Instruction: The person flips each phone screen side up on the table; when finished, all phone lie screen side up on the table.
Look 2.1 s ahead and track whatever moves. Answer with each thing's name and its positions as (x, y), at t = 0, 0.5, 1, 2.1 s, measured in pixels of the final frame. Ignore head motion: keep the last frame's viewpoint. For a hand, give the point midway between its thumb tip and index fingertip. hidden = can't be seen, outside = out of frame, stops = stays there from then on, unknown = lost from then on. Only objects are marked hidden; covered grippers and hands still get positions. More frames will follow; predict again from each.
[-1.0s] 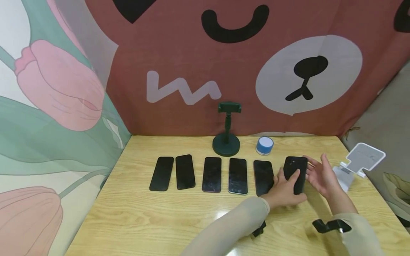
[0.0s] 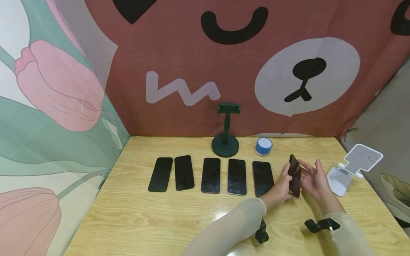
left hand: (294, 170) (292, 173) (293, 181) unknown

